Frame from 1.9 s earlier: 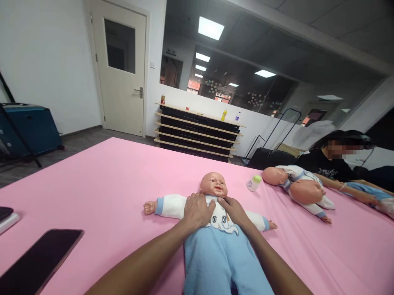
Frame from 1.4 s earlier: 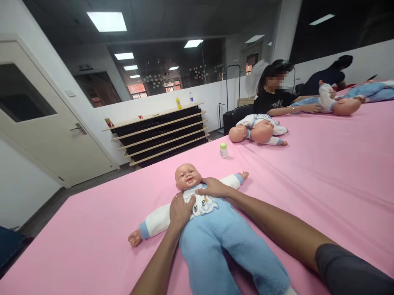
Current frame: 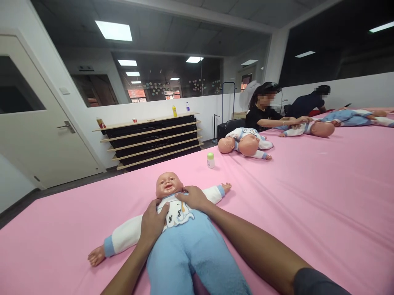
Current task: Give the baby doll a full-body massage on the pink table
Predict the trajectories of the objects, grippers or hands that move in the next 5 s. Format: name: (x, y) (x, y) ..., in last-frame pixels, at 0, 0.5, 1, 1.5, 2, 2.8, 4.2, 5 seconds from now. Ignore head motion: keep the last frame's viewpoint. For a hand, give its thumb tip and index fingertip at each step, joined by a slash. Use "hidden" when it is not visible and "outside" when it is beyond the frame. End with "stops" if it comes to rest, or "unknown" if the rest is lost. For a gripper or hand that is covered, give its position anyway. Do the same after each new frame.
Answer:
left hand: (168, 202)/(164, 200) (167, 202)/(165, 201) (167, 202)/(165, 201) (167, 201)/(165, 201) (167, 202)/(166, 200) (167, 202)/(166, 201) (166, 203)/(170, 203) (163, 208)/(162, 210)
right hand: (177, 194)/(183, 195) (178, 193)/(183, 195) (178, 194)/(183, 194) (179, 194)/(183, 194) (180, 193)/(184, 195) (180, 194)/(184, 197) (180, 192)/(183, 199) (192, 193)/(194, 198)

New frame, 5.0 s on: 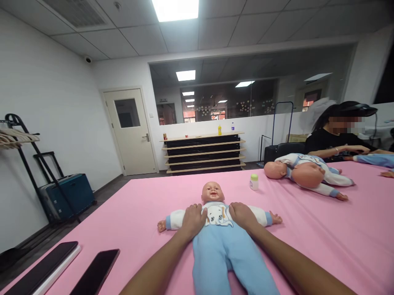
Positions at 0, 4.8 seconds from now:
left hand: (206, 209)/(203, 211) (236, 165)/(248, 166)
right hand: (231, 206)/(232, 212) (241, 180)/(241, 170)

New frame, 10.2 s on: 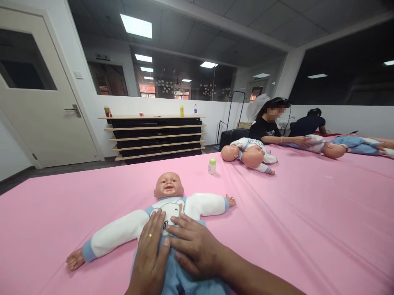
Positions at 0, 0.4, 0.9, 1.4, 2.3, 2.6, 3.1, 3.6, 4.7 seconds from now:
left hand: (166, 238)/(166, 214) (170, 246)/(172, 220) (177, 241)/(182, 216) (163, 235)/(158, 212) (172, 235)/(175, 213) (167, 233)/(162, 211) (177, 244)/(176, 214) (173, 236)/(171, 212) (171, 239)/(163, 211)
right hand: (178, 257)/(165, 239) (175, 255)/(168, 222) (178, 250)/(172, 215) (174, 265)/(160, 237) (178, 245)/(175, 213) (174, 263)/(163, 240) (174, 250)/(172, 214) (176, 247)/(175, 213) unknown

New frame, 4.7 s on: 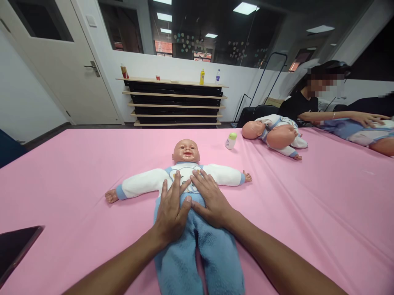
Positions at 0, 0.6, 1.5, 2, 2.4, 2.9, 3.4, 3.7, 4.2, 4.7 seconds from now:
left hand: (188, 197)/(182, 173) (185, 193)/(176, 171) (185, 191)/(179, 172) (186, 192)/(177, 174) (193, 203)/(194, 180) (186, 192)/(187, 175) (186, 192)/(185, 175) unknown

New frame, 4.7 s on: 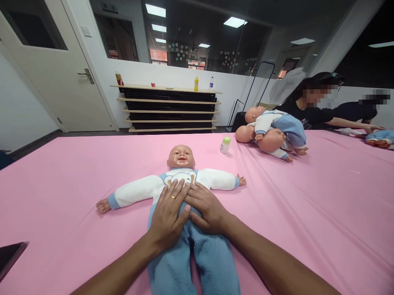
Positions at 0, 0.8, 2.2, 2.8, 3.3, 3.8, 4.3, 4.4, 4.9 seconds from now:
left hand: (187, 205)/(190, 183) (190, 207)/(191, 186) (189, 210)/(190, 188) (183, 205)/(182, 185) (181, 196)/(179, 180) (187, 203)/(189, 184) (183, 203)/(180, 183) (187, 207)/(187, 185) (182, 199)/(175, 181)
right hand: (188, 215)/(178, 196) (188, 213)/(178, 194) (190, 213)/(180, 196) (194, 205)/(188, 189) (189, 204)/(187, 181) (188, 208)/(181, 187) (192, 206)/(186, 190) (190, 211)/(181, 194) (191, 202)/(189, 183)

